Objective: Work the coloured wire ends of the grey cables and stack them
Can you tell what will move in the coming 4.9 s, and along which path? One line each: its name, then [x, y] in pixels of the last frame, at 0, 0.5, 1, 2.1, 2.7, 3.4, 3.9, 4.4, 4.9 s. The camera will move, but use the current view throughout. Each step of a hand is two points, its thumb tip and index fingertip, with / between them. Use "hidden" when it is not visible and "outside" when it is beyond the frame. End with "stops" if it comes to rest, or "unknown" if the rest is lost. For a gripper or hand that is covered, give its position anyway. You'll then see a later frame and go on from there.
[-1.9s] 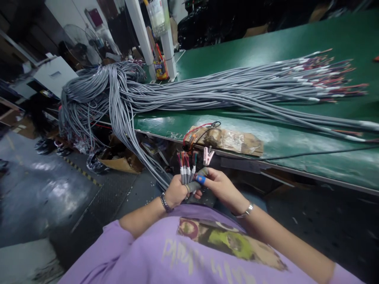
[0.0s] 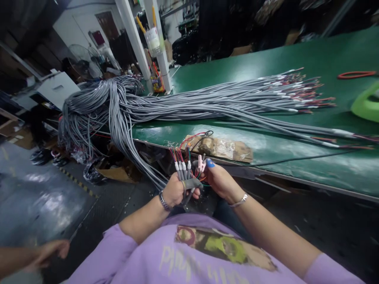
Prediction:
left hand: [202, 180]/[195, 182] [204, 179]/[199, 181] [205, 179]/[199, 181] [207, 178]/[201, 183] [203, 176]/[198, 181] [203, 178]/[197, 183] [201, 174]/[196, 180] [202, 175]/[197, 181] [199, 170]/[192, 176]

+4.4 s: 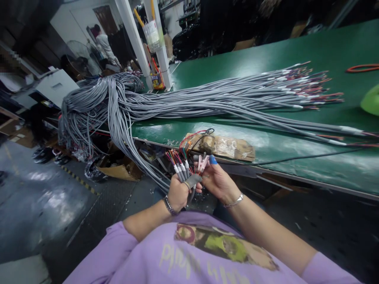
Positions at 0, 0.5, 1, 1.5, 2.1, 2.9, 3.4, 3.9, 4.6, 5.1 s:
bunch of grey cables with coloured wire ends: [182, 173] [176, 170] [182, 173] [184, 174] [178, 182] [174, 194] [184, 190] [188, 187] [187, 184] [177, 177]
left hand: [202, 174]/[197, 180] [199, 169]/[192, 175] [206, 171]/[195, 174] [204, 174]/[194, 177] [196, 189]/[192, 179] [187, 195]/[195, 194] [206, 195]/[205, 190] [209, 195]/[199, 196] [208, 190]/[196, 193] [198, 178]/[194, 186]
right hand: [207, 154]/[196, 162] [204, 156]/[201, 163] [207, 152]/[197, 160] [208, 150]/[197, 159] [213, 173]/[207, 174] [209, 199]/[211, 199] [196, 196]/[200, 197] [199, 186]/[202, 188] [193, 183]/[198, 184] [194, 178]/[196, 178]

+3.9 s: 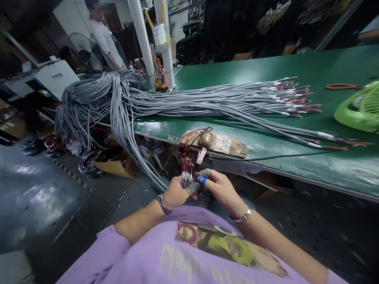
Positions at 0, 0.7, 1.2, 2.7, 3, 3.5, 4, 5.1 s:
bunch of grey cables with coloured wire ends: [187, 178] [185, 176] [176, 169] [180, 172] [180, 174] [179, 173] [177, 171] [187, 163]
left hand: [205, 185]/[196, 187] [204, 181]/[193, 184] [196, 170]/[191, 179] [199, 175]/[192, 182] [198, 176]/[193, 183] [198, 175]/[192, 182] [196, 172]/[190, 180] [205, 171]/[198, 177]
right hand: [197, 177]/[199, 180] [191, 175]/[195, 177] [192, 170]/[193, 171] [191, 171]/[193, 174] [192, 171]/[195, 177] [191, 170]/[193, 175] [191, 171]/[195, 176] [204, 147]/[193, 160]

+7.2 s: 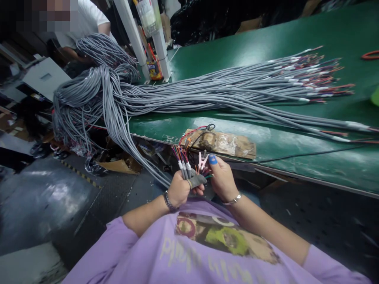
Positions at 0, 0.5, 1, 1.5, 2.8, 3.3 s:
bunch of grey cables with coloured wire ends: [185, 170] [185, 171] [186, 171] [184, 175] [185, 177] [192, 182]
left hand: [208, 175]/[200, 182] [209, 175]/[200, 183] [210, 175]/[200, 182] [205, 179]/[197, 185] [203, 179]/[197, 184] [210, 188]/[199, 191]
right hand: [209, 154]/[204, 165] [205, 151]/[197, 160] [206, 151]/[197, 161] [211, 173]/[201, 176] [198, 176]/[202, 180] [206, 168]/[210, 172]

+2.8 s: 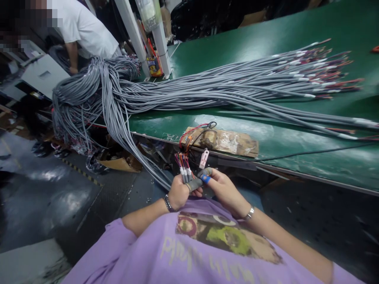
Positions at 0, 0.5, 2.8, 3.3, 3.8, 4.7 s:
bunch of grey cables with coloured wire ends: [186, 175] [193, 180] [187, 168] [183, 171] [184, 169] [191, 176]
left hand: [204, 177]/[197, 182] [211, 187]/[199, 189] [206, 176]/[198, 180] [203, 175]/[197, 180] [204, 171]/[197, 176] [210, 185]/[200, 187]
right hand: [198, 175]/[203, 179] [207, 166]/[211, 171] unknown

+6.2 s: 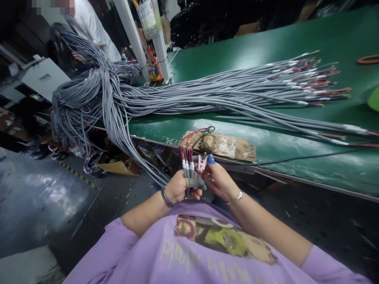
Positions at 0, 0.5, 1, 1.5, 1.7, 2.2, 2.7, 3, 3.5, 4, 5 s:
bunch of grey cables with coloured wire ends: [188, 170] [189, 171] [186, 174] [188, 172] [189, 172] [185, 177] [183, 173] [184, 176] [184, 176] [182, 178] [185, 174]
right hand: [207, 154]/[196, 166] [208, 153]/[191, 163] [205, 156]/[197, 163] [205, 158]/[196, 160] [205, 157]/[197, 161] [206, 154]/[198, 161] [207, 160]/[198, 169] [200, 179]/[199, 179] [200, 180]/[202, 182] [213, 163]/[216, 170] [208, 156]/[197, 164]

